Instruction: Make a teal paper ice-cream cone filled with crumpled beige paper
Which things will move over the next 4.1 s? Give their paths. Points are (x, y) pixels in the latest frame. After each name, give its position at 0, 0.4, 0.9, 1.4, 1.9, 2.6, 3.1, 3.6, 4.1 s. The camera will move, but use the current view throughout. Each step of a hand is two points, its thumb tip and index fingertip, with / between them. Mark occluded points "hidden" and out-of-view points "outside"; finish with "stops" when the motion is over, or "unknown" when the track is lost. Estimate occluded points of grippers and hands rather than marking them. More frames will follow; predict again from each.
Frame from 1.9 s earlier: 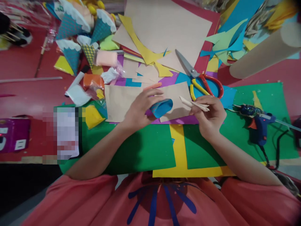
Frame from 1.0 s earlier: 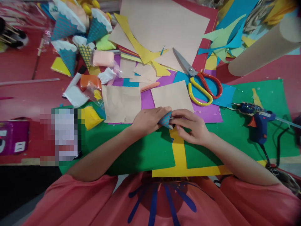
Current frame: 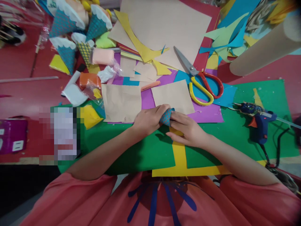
teal patterned paper cone: (166, 117) (181, 101) (181, 101) (181, 103) (177, 104) (166, 119) stops
left hand: (160, 118)/(168, 109) (166, 109)/(165, 102) (164, 105)/(161, 104) (165, 105)/(162, 105) (167, 110)/(169, 103) (164, 120)/(164, 117) (163, 119)/(164, 117) (166, 120)/(165, 119) (166, 121)/(164, 119)
right hand: (166, 134)/(165, 127) (186, 105)/(184, 109) (184, 106)/(185, 114) (183, 108)/(187, 116) (182, 110)/(180, 117) (170, 135)/(165, 126) (165, 134)/(160, 122) (171, 134)/(166, 123) (165, 137)/(162, 125)

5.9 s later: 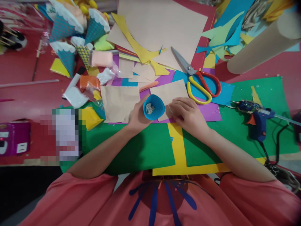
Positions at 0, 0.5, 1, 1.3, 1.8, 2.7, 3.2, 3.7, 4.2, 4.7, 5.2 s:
teal patterned paper cone: (153, 107) (164, 109) (162, 113) (165, 110) (156, 107) hidden hidden (152, 92) stops
beige paper piece with zigzag edge: (170, 94) (184, 79) (166, 102) (177, 103) (162, 116) (151, 107) (157, 92) (154, 93) (157, 96) (156, 94) (155, 92)
left hand: (157, 110)/(151, 110) (159, 115)/(160, 103) (161, 115)/(162, 107) (161, 115)/(164, 102) (164, 106)/(161, 106) unknown
right hand: (174, 112)/(168, 109) (197, 97)/(195, 100) (166, 129)/(168, 113) (178, 106)/(180, 116) (164, 129)/(159, 115) (174, 119)/(166, 101) (161, 109)/(155, 98) (160, 112)/(157, 100) (152, 114)/(154, 103) (156, 114)/(160, 97) (160, 113)/(160, 97)

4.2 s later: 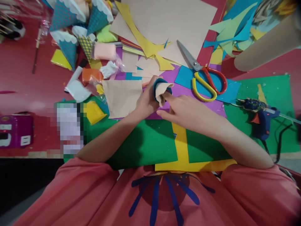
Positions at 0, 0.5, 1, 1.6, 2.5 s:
right hand: (157, 110)/(159, 99) (160, 110)/(164, 93) (165, 109)/(165, 93) (164, 105)/(166, 99) (176, 103)/(165, 93)

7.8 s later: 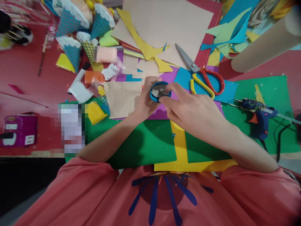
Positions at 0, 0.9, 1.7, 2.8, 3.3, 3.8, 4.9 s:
teal patterned paper cone: (159, 92) hidden (160, 95) hidden hidden (159, 98) (148, 77)
beige paper piece with zigzag edge: (159, 92) (159, 89) (156, 96) (156, 96) (157, 98) hidden hidden
right hand: (171, 105)/(162, 99) (168, 102)/(163, 97) (168, 106)/(158, 101) (171, 104)/(161, 100) (171, 107)/(160, 104) (169, 105)/(161, 106) (164, 103)/(171, 109)

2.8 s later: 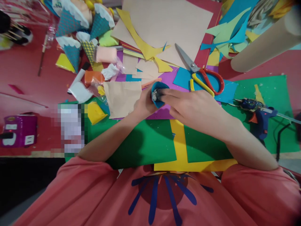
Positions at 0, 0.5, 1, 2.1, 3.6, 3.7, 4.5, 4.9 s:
teal patterned paper cone: hidden hidden (159, 97) (147, 76) (158, 86) (162, 90) (176, 91) (177, 95)
folded beige paper wad: hidden hidden hidden (159, 95) (180, 81) stops
beige paper piece with zigzag edge: (156, 95) (157, 98) hidden hidden (186, 97) (183, 82) hidden hidden
right hand: (171, 103)/(161, 100) (170, 106)/(160, 104) (168, 105)/(161, 106) (163, 103)/(170, 109) (185, 95)/(185, 96) (187, 89)/(189, 81) (176, 91)/(178, 93) (182, 87)/(172, 96)

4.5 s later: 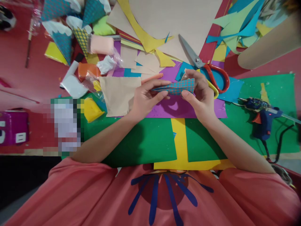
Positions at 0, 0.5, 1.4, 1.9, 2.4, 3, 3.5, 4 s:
teal patterned paper cone: (179, 88) (180, 92) (169, 100) (166, 107) stops
blue hot glue gun: (265, 113) (265, 113) (265, 113) (265, 113) (285, 108) (214, 87) (211, 90) (211, 90)
left hand: (169, 92)/(168, 83) (169, 92)/(170, 85) (163, 82)/(170, 85) (172, 92)/(176, 97) (172, 93)/(176, 99) (171, 92)/(175, 97) (173, 93)/(176, 96) (172, 93)/(175, 95)
right hand: (180, 89)/(181, 90) (186, 85)/(174, 94) (206, 95)/(204, 100) (252, 126)/(268, 127) (241, 121)/(250, 112) (197, 95)/(198, 96) (193, 96)/(201, 104) (191, 97)/(201, 103)

